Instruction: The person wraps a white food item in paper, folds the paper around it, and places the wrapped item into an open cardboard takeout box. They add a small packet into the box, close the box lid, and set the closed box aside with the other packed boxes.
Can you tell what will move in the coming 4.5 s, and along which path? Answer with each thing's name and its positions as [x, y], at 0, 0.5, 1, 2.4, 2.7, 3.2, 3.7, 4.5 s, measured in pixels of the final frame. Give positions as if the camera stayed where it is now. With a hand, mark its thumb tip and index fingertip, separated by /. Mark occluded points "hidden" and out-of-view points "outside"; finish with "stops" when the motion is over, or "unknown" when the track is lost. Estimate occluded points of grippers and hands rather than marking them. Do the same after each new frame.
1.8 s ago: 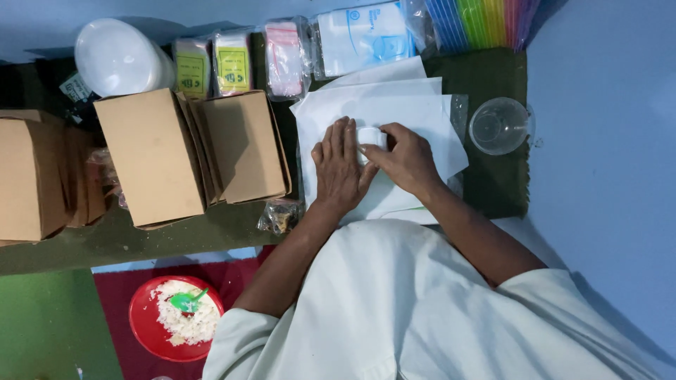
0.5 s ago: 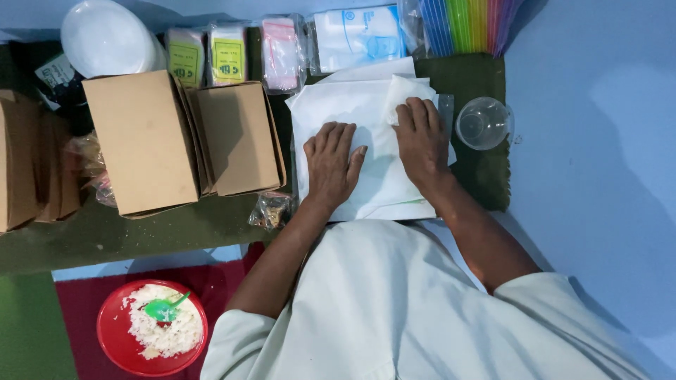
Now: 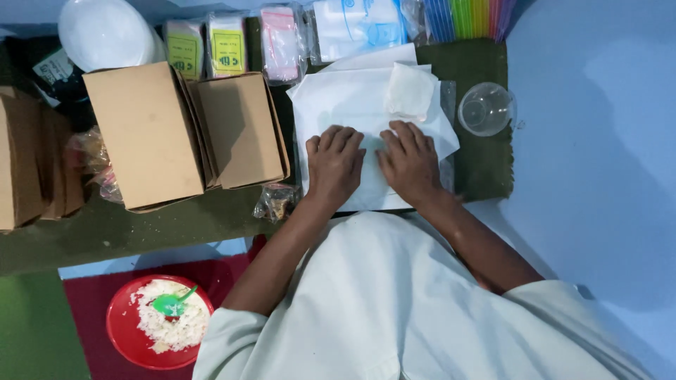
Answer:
brown cardboard takeout box: [8, 158] [8, 158] [8, 158] [8, 158] [8, 158] [8, 158] outside outside
left hand: [362, 148]/[363, 135] [307, 190]/[307, 194] [251, 214]/[244, 206] [223, 212]/[222, 206] [122, 228]/[121, 228] [18, 172]/outside [34, 183]/outside outside
right hand: [378, 149]/[382, 131] [344, 190]/[356, 165] [349, 187]/[356, 166] [289, 187]/[284, 178] [294, 176]/[289, 168] [329, 177]/[326, 174] [339, 189]/[339, 187] [335, 188]/[333, 182]

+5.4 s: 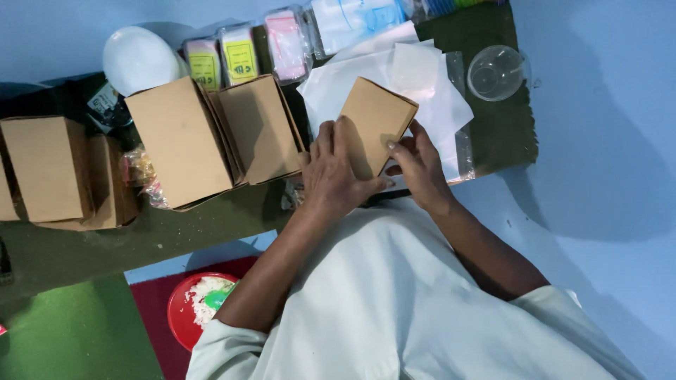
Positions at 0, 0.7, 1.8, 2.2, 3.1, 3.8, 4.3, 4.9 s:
brown cardboard takeout box: [373, 127] [363, 139] [370, 131] [369, 131] [356, 125] [352, 123] [337, 123] [336, 129]
left hand: [386, 186]/[342, 117] [383, 176]/[334, 124] [306, 131]/[305, 119] [326, 151]/[299, 123] [310, 155]/[321, 142] [286, 145]/[288, 148] [302, 161]/[306, 171] [298, 171]/[303, 171]
right hand: [388, 142]/[402, 120] [386, 151]/[390, 116] [421, 131]/[420, 128] [414, 121]/[431, 117] [400, 120]/[410, 108] [373, 94]/[401, 101] [382, 109]/[388, 116] [421, 72]/[429, 43]

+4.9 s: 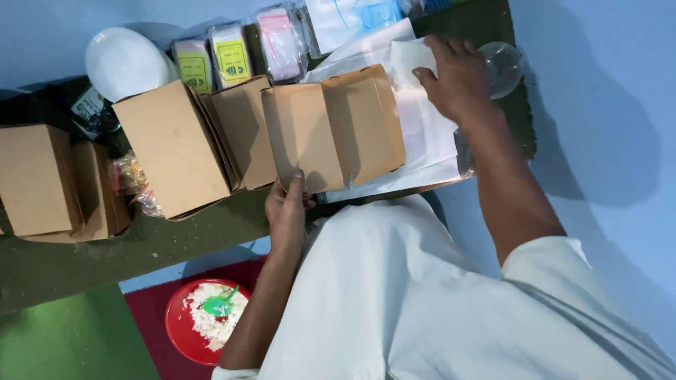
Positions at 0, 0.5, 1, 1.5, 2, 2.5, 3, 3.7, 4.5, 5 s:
white paper-wrapped food parcel: [412, 63] [414, 64] [416, 77] [418, 78] [352, 105] [353, 104] [359, 95] stops
brown cardboard takeout box: [334, 130] [336, 129] [339, 128] [341, 129] [336, 130] [340, 129] [337, 118] [334, 112] stops
left hand: [297, 174]/[301, 174] [304, 176]/[306, 177] [308, 177]/[310, 175] [310, 176]/[312, 178] [309, 178]/[309, 181] [310, 178]/[310, 180] [309, 160]/[303, 166] [272, 199]/[267, 191] [282, 202]/[278, 191] [283, 206]/[279, 185]
right hand: [419, 71]/[427, 41] [405, 88]/[417, 44] [403, 93]/[424, 72] [414, 81]/[431, 73] [350, 102]/[362, 106] [363, 136]/[357, 101] [369, 119]/[367, 96] [353, 158]/[351, 149] [313, 183]/[312, 173] [311, 194]/[298, 184]

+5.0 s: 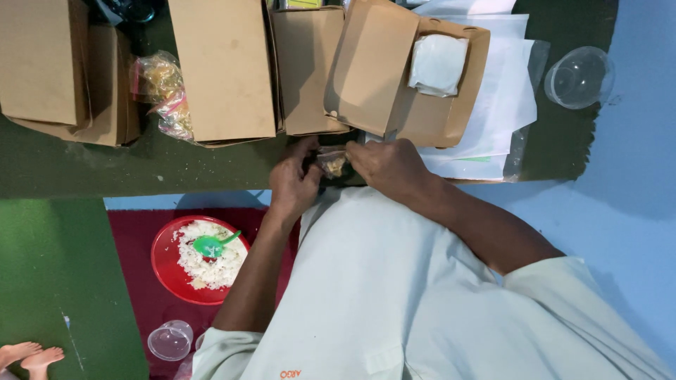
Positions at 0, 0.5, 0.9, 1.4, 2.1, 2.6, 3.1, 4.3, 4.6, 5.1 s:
small clear packet of golden food: [333, 163] [342, 156] [380, 139] [414, 118] [421, 114] [430, 113] stops
small clear packet of dark brown food: hidden [332, 148] [336, 151] [338, 152] [356, 161] [398, 154] [442, 118] [453, 112] [445, 113] [445, 113]
left hand: [319, 162]/[319, 139] [333, 152]/[334, 144] [330, 154]/[332, 146] [328, 153]/[330, 146] [339, 165]/[345, 159] [395, 152]/[402, 146] [357, 158]/[360, 151] [382, 158]/[377, 154] [362, 148]/[362, 141] [386, 141]/[382, 136]
right hand: [353, 158]/[342, 143] [359, 149]/[348, 141] [401, 136]/[391, 137] [436, 109]/[429, 110] [442, 107]/[450, 90] [408, 153]/[398, 136] [459, 113]/[460, 111] [421, 133]/[428, 144] [413, 138]/[419, 144] [419, 138]/[415, 136]

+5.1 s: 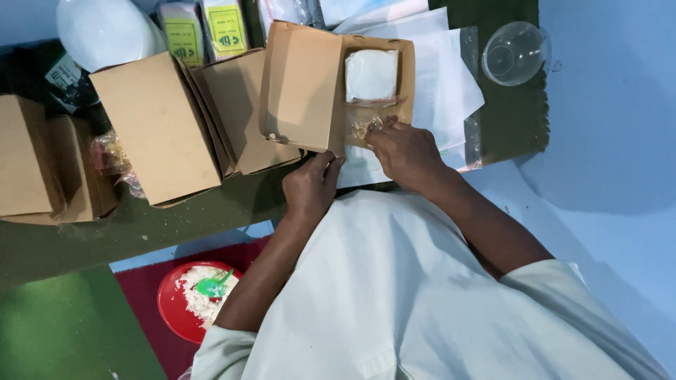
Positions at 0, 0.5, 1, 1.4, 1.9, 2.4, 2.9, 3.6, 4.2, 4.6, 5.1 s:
brown cardboard takeout box: [338, 90] [341, 91] [342, 90] [342, 90] [346, 105] [367, 101] [381, 98] [383, 95] [386, 89] [386, 91] [380, 94]
small clear packet of dark brown food: [388, 119] [389, 120] [391, 119] [389, 120] [404, 117] stops
left hand: [340, 159]/[335, 155] [339, 156]/[341, 149] [347, 144]/[343, 149] [349, 146]/[344, 148] [303, 147]/[257, 126] [317, 154]/[317, 123] [376, 168]/[355, 125] [370, 163]/[354, 125] [371, 160]/[367, 136] [389, 161]/[369, 130] [370, 158]/[349, 131]
right hand: [371, 148]/[368, 147] [374, 148]/[372, 151] [362, 154]/[370, 155] [349, 158]/[361, 152] [371, 163]/[377, 155] [377, 151]/[386, 152] [372, 163]/[387, 164] [376, 152]/[377, 155] [390, 147]/[393, 151] [379, 157]/[385, 164] [382, 147]/[385, 149]

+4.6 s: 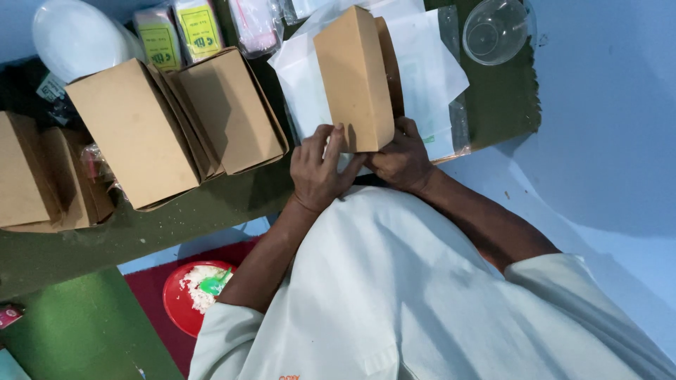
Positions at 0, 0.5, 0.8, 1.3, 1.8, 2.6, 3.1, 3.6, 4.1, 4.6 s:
brown cardboard takeout box: [359, 80] [352, 83] [359, 80] [359, 79] [361, 79] [361, 78] [362, 74] [347, 67] [345, 64] [271, 80]
left hand: [368, 151]/[342, 121] [347, 149]/[323, 123] [361, 151]/[357, 131] [352, 142]/[352, 133] [358, 145]/[351, 134] [355, 140]/[343, 130] [354, 137]/[323, 108] [351, 132]/[322, 104] [345, 132]/[322, 105] [291, 158]/[258, 142]
right hand: [360, 148]/[367, 155] [359, 138]/[364, 140] [361, 148]/[371, 155] [362, 145]/[370, 143] [383, 160]/[388, 149] [382, 49]/[388, 6] [382, 46]/[394, 18] [377, 67]/[379, 32] [363, 61]/[375, 33] [292, 80]/[295, 43]

